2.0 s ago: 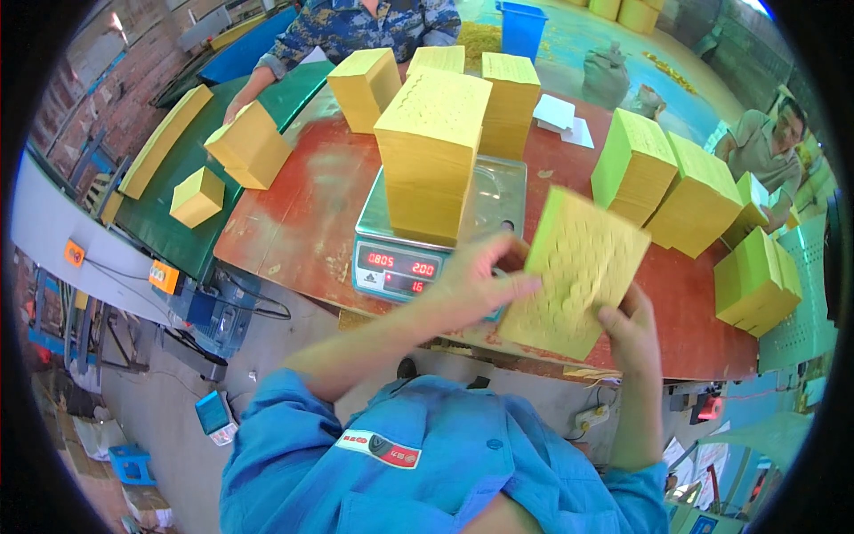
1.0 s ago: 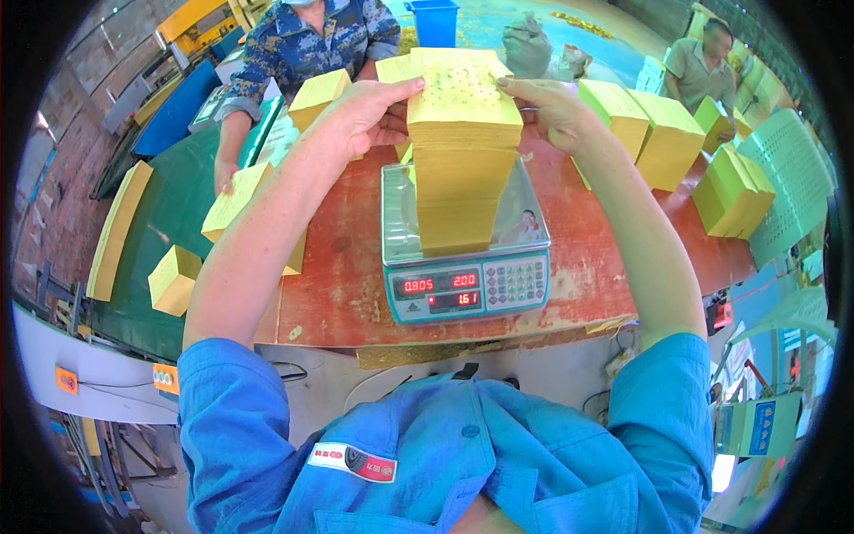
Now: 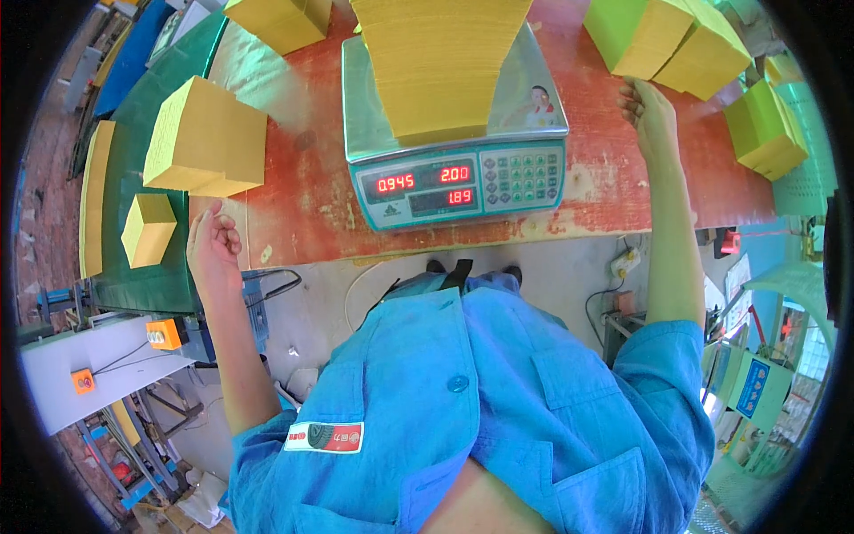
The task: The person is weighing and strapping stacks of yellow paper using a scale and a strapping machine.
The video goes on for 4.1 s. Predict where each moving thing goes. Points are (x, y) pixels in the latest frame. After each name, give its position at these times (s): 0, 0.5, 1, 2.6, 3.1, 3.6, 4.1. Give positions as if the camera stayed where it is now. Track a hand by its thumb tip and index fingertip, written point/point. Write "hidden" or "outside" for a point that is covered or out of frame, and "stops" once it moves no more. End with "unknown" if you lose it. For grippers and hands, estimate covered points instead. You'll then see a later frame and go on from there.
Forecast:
tall yellow paper stack: (438, 64) (438, 64) (438, 64) (438, 64) (438, 64) (408, 25) (374, 61)
left hand: (209, 211)/(218, 202) (216, 176)/(229, 166) outside (384, 128)/(303, 12) (193, 168)/(163, 97) outside outside/(341, 20)
right hand: (638, 83)/(625, 81) (623, 95)/(611, 91) (599, 88)/(585, 82) (632, 195)/(628, 169) (620, 186)/(616, 163) (531, 5)/outside (494, 78)/(487, 58)

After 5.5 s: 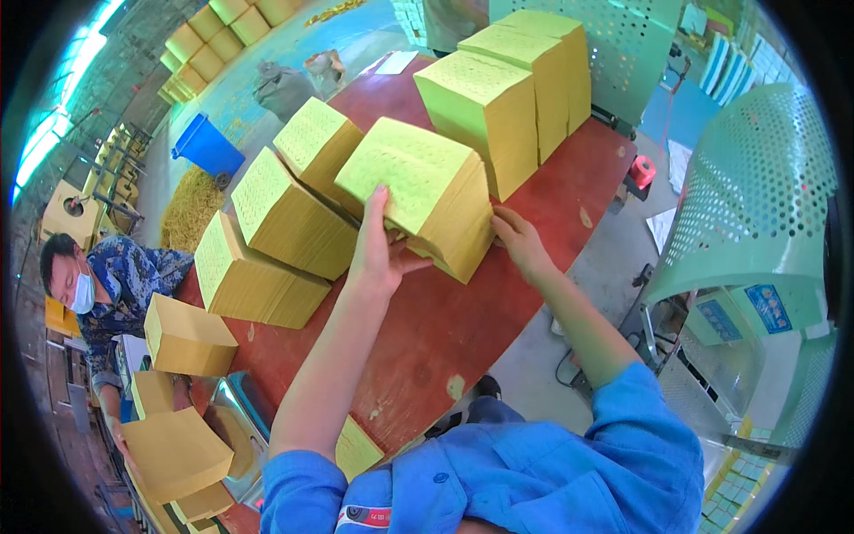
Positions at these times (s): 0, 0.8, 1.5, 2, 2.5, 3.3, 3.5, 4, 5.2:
tall yellow paper stack: (420, 196) (442, 181) stops
tall yellow paper stack: (203, 501) (203, 501) (203, 501) (207, 488) (224, 506) (247, 530) (244, 526) (244, 506) (233, 494)
left hand: (383, 187)/(400, 197) (362, 368)/(374, 323) (174, 514)/(173, 509) (176, 475)/(173, 470) (201, 500)/(192, 490) (209, 526)/(205, 507) (217, 526)/(215, 511) (223, 506)/(237, 501) (232, 517)/(230, 508)
right hand: (492, 219)/(488, 213) (513, 252)/(511, 233) outside unknown

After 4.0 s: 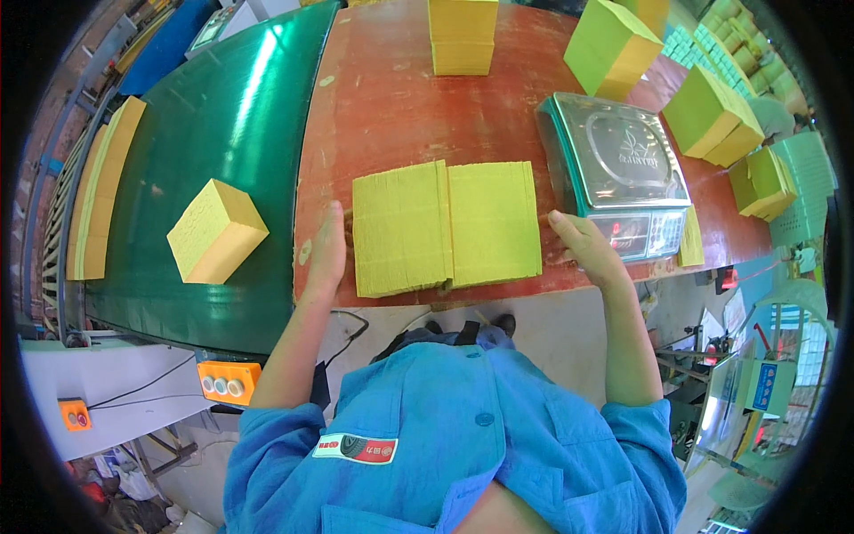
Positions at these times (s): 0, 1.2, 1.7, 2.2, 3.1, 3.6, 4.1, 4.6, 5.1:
tall yellow paper stack: (447, 227) (419, 198) (499, 157) (642, 149) (683, 130) (687, 137) stops
left hand: (334, 209)/(358, 220) (324, 239)/(324, 224) (394, 135)/(402, 126) (676, 90)/(638, 74) (695, 94)/(651, 64) (695, 129)/(651, 66) (570, 365)/(547, 337) (612, 355)/(606, 335) (694, 272)/(695, 251)
right hand: (549, 217)/(538, 233) (475, 252)/(503, 188) (535, 213)/(524, 185) (669, 173)/(633, 153) (703, 187)/(691, 174) (629, 342)/(621, 328) (642, 390)/(633, 378) (662, 397)/(655, 387) (661, 339)/(651, 328)

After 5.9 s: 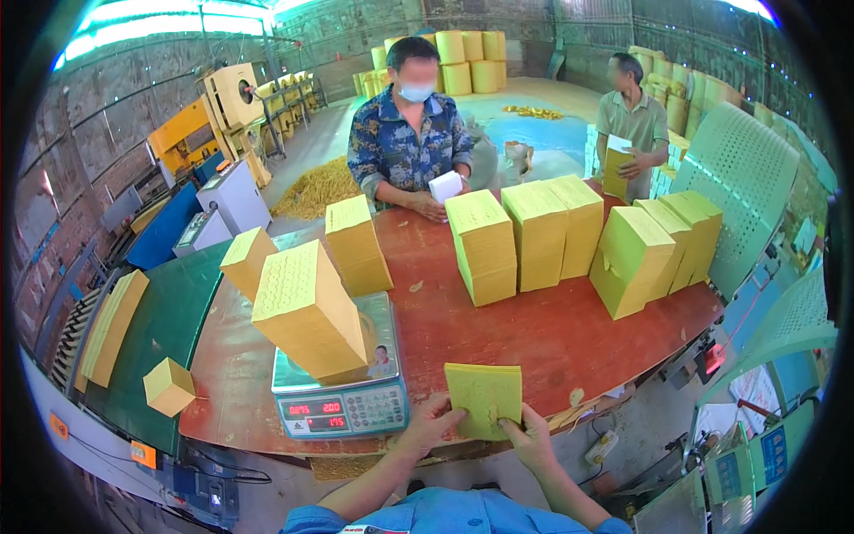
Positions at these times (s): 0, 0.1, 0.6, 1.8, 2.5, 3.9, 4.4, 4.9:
tall yellow paper stack: (310, 310) (310, 310) (310, 310) (310, 310) (314, 305) (307, 306) (307, 327) (307, 327)
thin sheaf of yellow paper: (484, 400) (483, 394) (440, 362) (309, 270) hidden hidden hidden hidden
left hand: (464, 413)/(465, 395) (464, 411)/(466, 397) (399, 391)/(395, 382) (273, 273)/(274, 289) (267, 281)/(274, 281) (254, 253)/(263, 261) (274, 412)/(282, 411) (261, 446)/(268, 445)
right hand: (503, 420)/(502, 408) (505, 411)/(502, 400) (472, 385)/(464, 371) (321, 273)/(332, 253) (333, 274)/(337, 251) (395, 317)/(386, 312) (463, 352)/(454, 348) (500, 370)/(494, 364)

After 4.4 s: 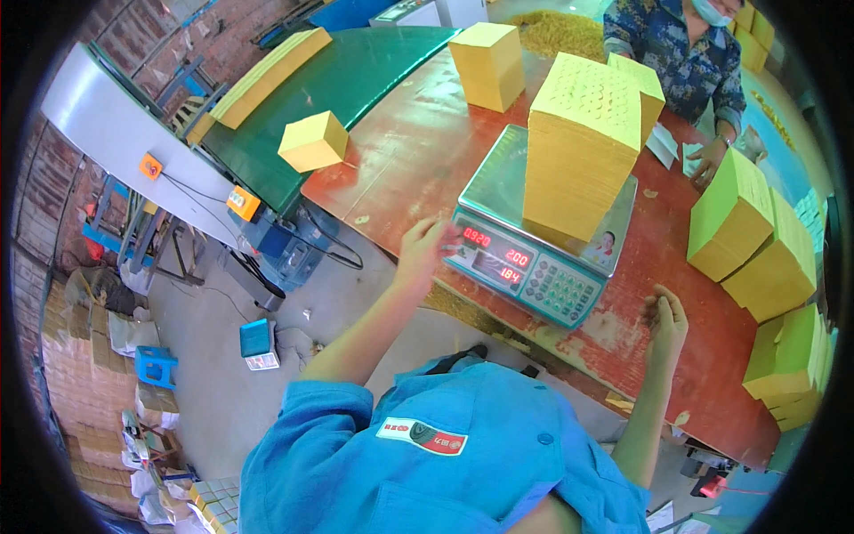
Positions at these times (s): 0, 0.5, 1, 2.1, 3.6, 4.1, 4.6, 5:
tall yellow paper stack: (579, 150) (579, 150) (579, 150) (579, 150) (579, 150) (579, 150) (579, 150) (607, 156)
thin sheaf of yellow paper: hidden hidden hidden (614, 114) (622, 348) (619, 346) (609, 342) (609, 342)
left hand: (444, 223)/(452, 226) (393, 245)/(401, 247) (397, 204)/(406, 206) (594, 107)/(596, 102) (556, 356)/(566, 335) (601, 340)/(596, 347) (466, 171)/(474, 185) (546, 42)/(564, 77)
right hand: (664, 300)/(658, 288) (662, 338)/(662, 327) (661, 340)/(662, 330) (663, 342)/(661, 332) (630, 379)/(643, 353) (630, 371)/(633, 354) (674, 318)/(685, 304) (653, 127)/(642, 118)

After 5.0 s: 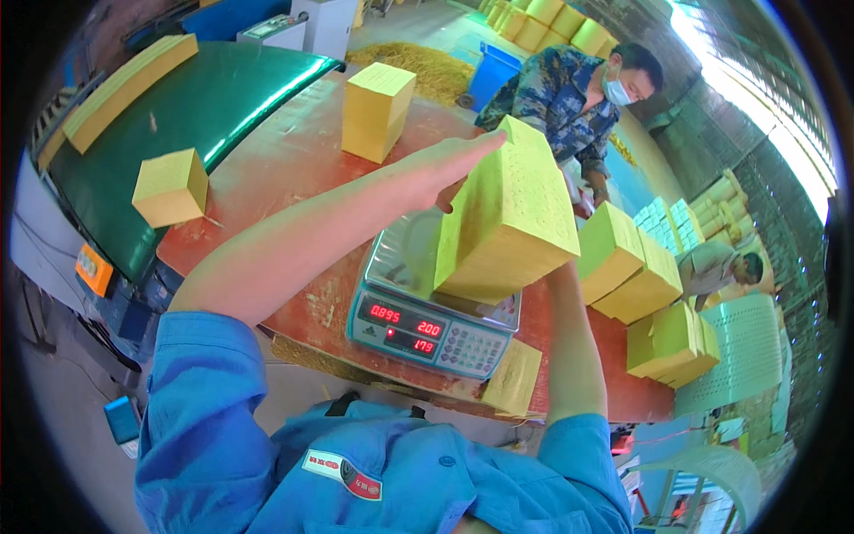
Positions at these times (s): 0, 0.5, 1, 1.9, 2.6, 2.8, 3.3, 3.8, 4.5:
tall yellow paper stack: (507, 220) (473, 226) (495, 287) (646, 330) stops
short yellow paper stack: (171, 188) (171, 188) (171, 188) (171, 188) (171, 188) (171, 188) (171, 191) (216, 176) (245, 175)
left hand: (513, 133)/(495, 155) (469, 172)/(459, 187) (482, 217)/(486, 230) (660, 318)/(646, 315) (380, 311)/(373, 300) (163, 254)/(167, 255) (153, 191)/(154, 199) (208, 185)/(194, 193) (240, 155)/(229, 144)
right hand: (553, 196)/(539, 183) (524, 316)/(510, 305) (520, 343)/(499, 331) (617, 390)/(622, 380) (606, 353)/(605, 340) (500, 350)/(490, 343) (297, 350)/(289, 339) (308, 326)/(301, 313) (291, 334)/(287, 318)

